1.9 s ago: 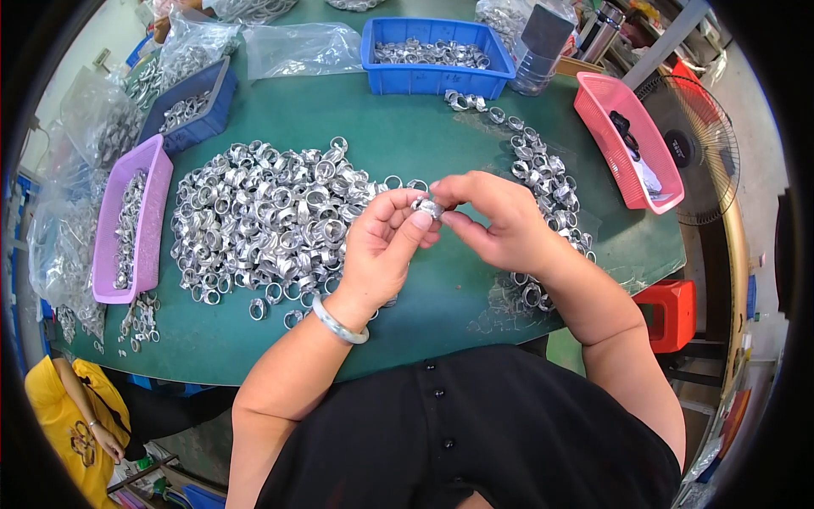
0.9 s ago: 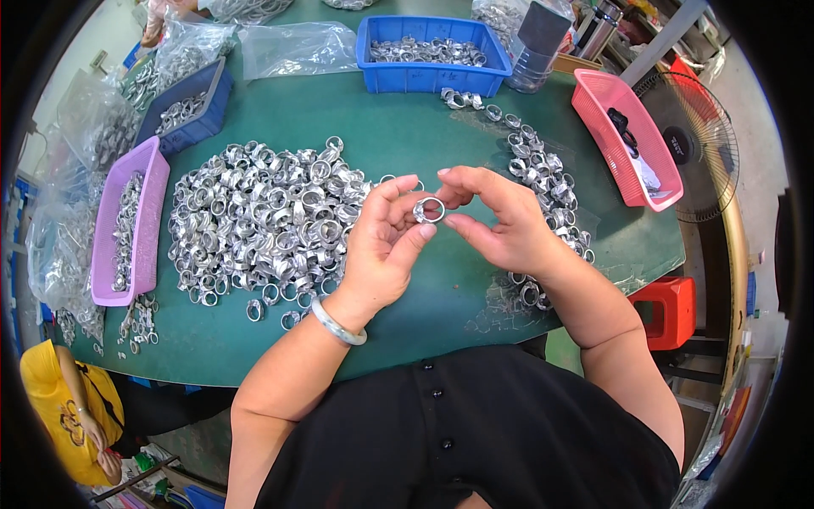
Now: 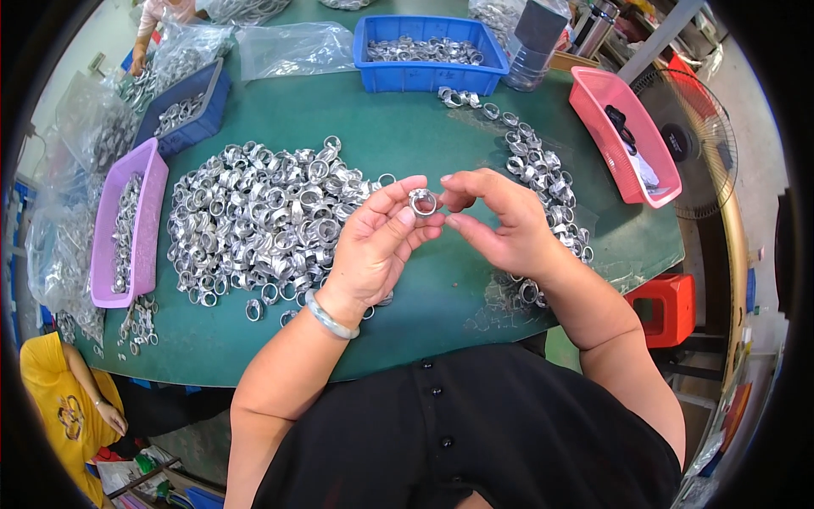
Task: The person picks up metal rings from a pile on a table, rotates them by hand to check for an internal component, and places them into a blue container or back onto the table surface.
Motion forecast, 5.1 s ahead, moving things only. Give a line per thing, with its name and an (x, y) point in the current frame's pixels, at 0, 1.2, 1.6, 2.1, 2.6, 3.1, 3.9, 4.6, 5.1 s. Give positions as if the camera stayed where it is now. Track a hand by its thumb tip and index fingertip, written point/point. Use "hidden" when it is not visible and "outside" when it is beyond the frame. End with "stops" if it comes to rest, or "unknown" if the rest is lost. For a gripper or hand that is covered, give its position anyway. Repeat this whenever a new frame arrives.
silver metal ring: (424, 202) (425, 217) (432, 216) (433, 219) (440, 227) (444, 234) (443, 236) (459, 65) hidden
left hand: (409, 208)/(420, 177) (408, 213)/(437, 193) (414, 216)/(437, 196) (414, 219)/(441, 199) (420, 223)/(445, 203) (426, 229)/(448, 208) (424, 232)/(443, 214) (426, 222)/(442, 206) (440, 247)/(451, 227)
right hand: (452, 220)/(446, 184) (510, 251)/(510, 235) (495, 247)/(495, 227) (491, 221)/(480, 217) (475, 237)/(469, 229) (463, 246)/(460, 229) (458, 247)/(457, 228) (459, 63)/(464, 68) (452, 46)/(451, 44)

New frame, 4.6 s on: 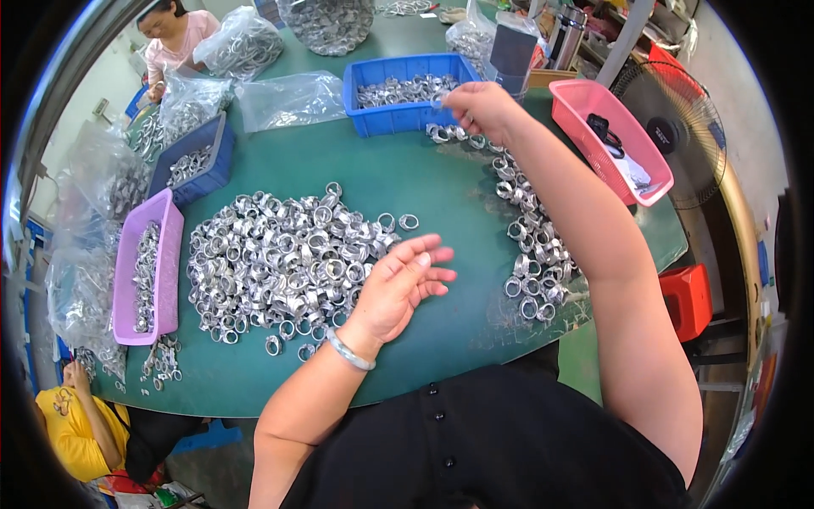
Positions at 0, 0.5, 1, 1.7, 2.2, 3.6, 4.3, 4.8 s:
silver metal ring: hidden hidden hidden (401, 219) (407, 233) (420, 238) stops
left hand: (423, 254)/(438, 238) (438, 276)/(448, 256) (437, 285)/(446, 261) (401, 242)/(389, 207) (394, 242)/(409, 209) (384, 235)/(408, 236) (396, 241)/(413, 241) (402, 243)/(417, 243)
right hand: (439, 100)/(445, 104) (434, 82)/(433, 80) (416, 93)/(416, 87) (422, 228)/(416, 219) (436, 247)/(430, 222) (438, 248)/(431, 233) (437, 236)/(427, 233) (436, 234)/(426, 241)

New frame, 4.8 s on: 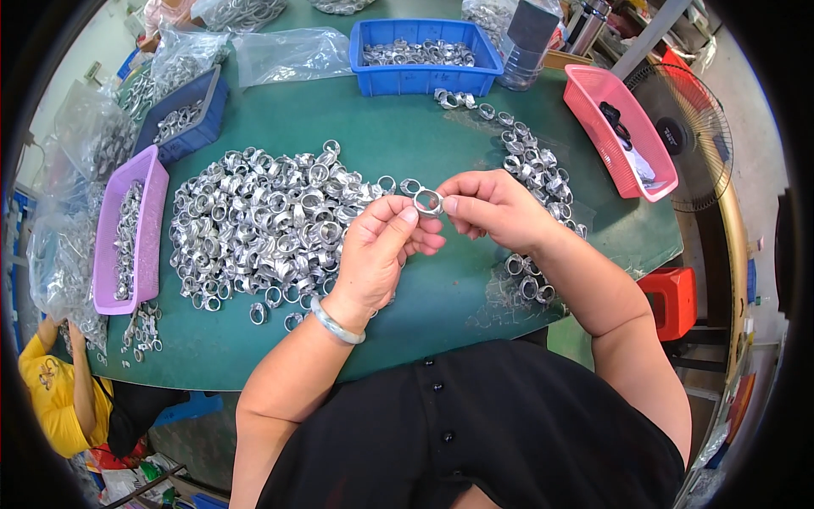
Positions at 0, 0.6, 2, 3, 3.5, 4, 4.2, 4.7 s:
silver metal ring: hidden (476, 228) hidden (447, 212) (458, 230) (457, 240) stops
silver metal ring: (427, 201) (427, 200) (423, 109) hidden hidden hidden hidden hidden
left hand: (406, 208)/(421, 210) (408, 210)/(422, 208) (405, 211)/(421, 204) (428, 225)/(444, 230) (437, 233)/(451, 237) (448, 247)/(448, 232) (445, 248)/(453, 226) (442, 252)/(460, 224)
right hand: (444, 201)/(431, 209) (444, 196)/(426, 202) (427, 115)/(433, 125) (451, 210)/(429, 171) (465, 252)/(453, 181) (451, 269)/(423, 227) (452, 261)/(458, 200) (462, 267)/(472, 237)

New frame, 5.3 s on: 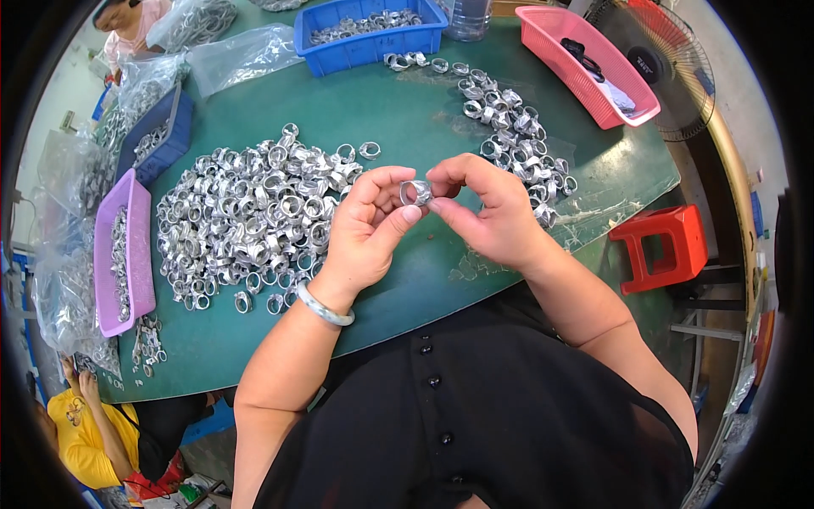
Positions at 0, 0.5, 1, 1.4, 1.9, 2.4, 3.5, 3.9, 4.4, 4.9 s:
silver metal ring: (416, 193) (399, 184) (400, 188) (387, 181) (381, 197) (378, 200) hidden hidden hidden hidden
silver metal ring: hidden hidden hidden hidden hidden hidden (485, 148) (480, 163) (459, 181) (445, 184)
left hand: (417, 213)/(411, 172) (378, 182)/(413, 176) (375, 182)/(419, 185) (359, 178)/(404, 181) (363, 179)/(383, 217) (365, 182)/(385, 222) (344, 193)/(333, 168) (383, 206)/(376, 182) (448, 213)/(445, 173) (443, 198)/(445, 168)
right hand: (438, 204)/(435, 180) (449, 194)/(444, 171) (445, 194)/(439, 177) (445, 192)/(438, 177) (404, 192)/(379, 169) (398, 198)/(383, 183) (489, 158)/(490, 138) (486, 164)/(480, 150) (471, 186)/(466, 172) (460, 203)/(451, 178)

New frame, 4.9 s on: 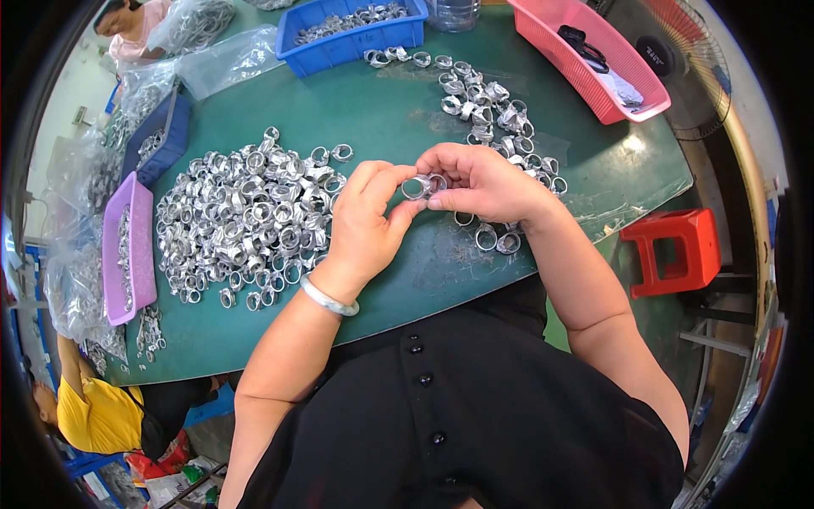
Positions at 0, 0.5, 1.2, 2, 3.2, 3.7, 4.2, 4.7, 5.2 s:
silver metal ring: (415, 187) (413, 189) (393, 176) (390, 190) hidden hidden hidden hidden hidden
silver metal ring: (436, 185) (435, 188) (450, 162) (454, 166) (440, 169) (429, 185) (424, 194) (421, 194) (414, 191)
left hand: (414, 201)/(412, 171) (410, 202)/(408, 173) (372, 177)/(404, 162) (362, 189)/(408, 176) (287, 188)/(278, 173) (433, 199)/(422, 179) (423, 212)/(412, 186) (423, 218)/(412, 183) (411, 211)/(405, 180)
right hand: (430, 207)/(422, 180) (429, 210)/(424, 179) (446, 161)/(438, 153) (450, 165)/(440, 155) (445, 191)/(427, 155) (434, 203)/(418, 171) (439, 202)/(422, 174) (438, 199)/(431, 187) (434, 197)/(433, 188)

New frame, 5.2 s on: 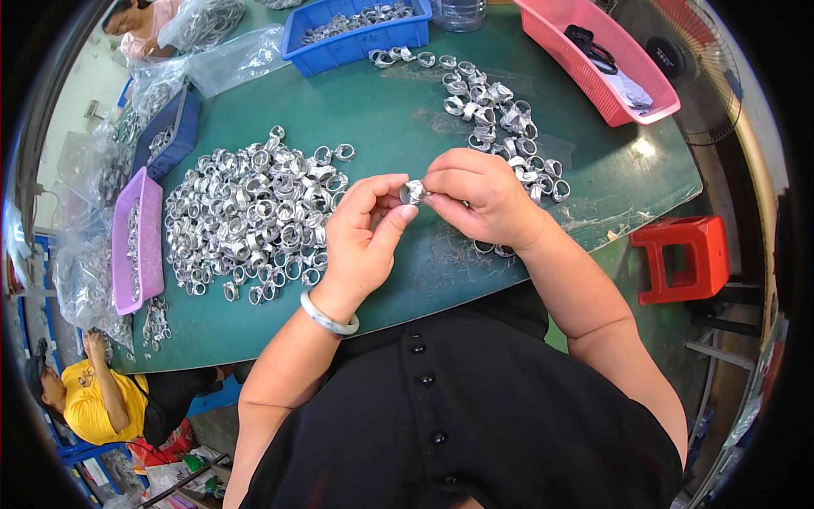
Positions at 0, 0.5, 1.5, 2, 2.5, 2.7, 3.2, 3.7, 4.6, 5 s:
silver metal ring: (412, 192) (393, 189) (382, 195) (348, 182) hidden hidden hidden hidden hidden hidden
silver metal ring: (455, 215) (455, 215) (456, 213) (448, 184) (433, 185) (428, 186) (430, 206) (421, 195) stops
left hand: (409, 212)/(403, 181) (375, 194)/(399, 180) (365, 203)/(393, 184) (328, 188)/(348, 177) (307, 189)/(308, 176) (379, 206)/(380, 176) (428, 222)/(427, 181) (423, 217)/(419, 176) (423, 213)/(417, 176) (430, 219)/(414, 188)
right hand: (432, 198)/(431, 189) (435, 187)/(431, 179) (470, 222)/(447, 205) (461, 198)/(442, 171) (445, 194)/(425, 153) (442, 196)/(422, 154) (436, 182)/(424, 179) (442, 183)/(425, 177) (439, 187)/(426, 184) (439, 196)/(423, 185)

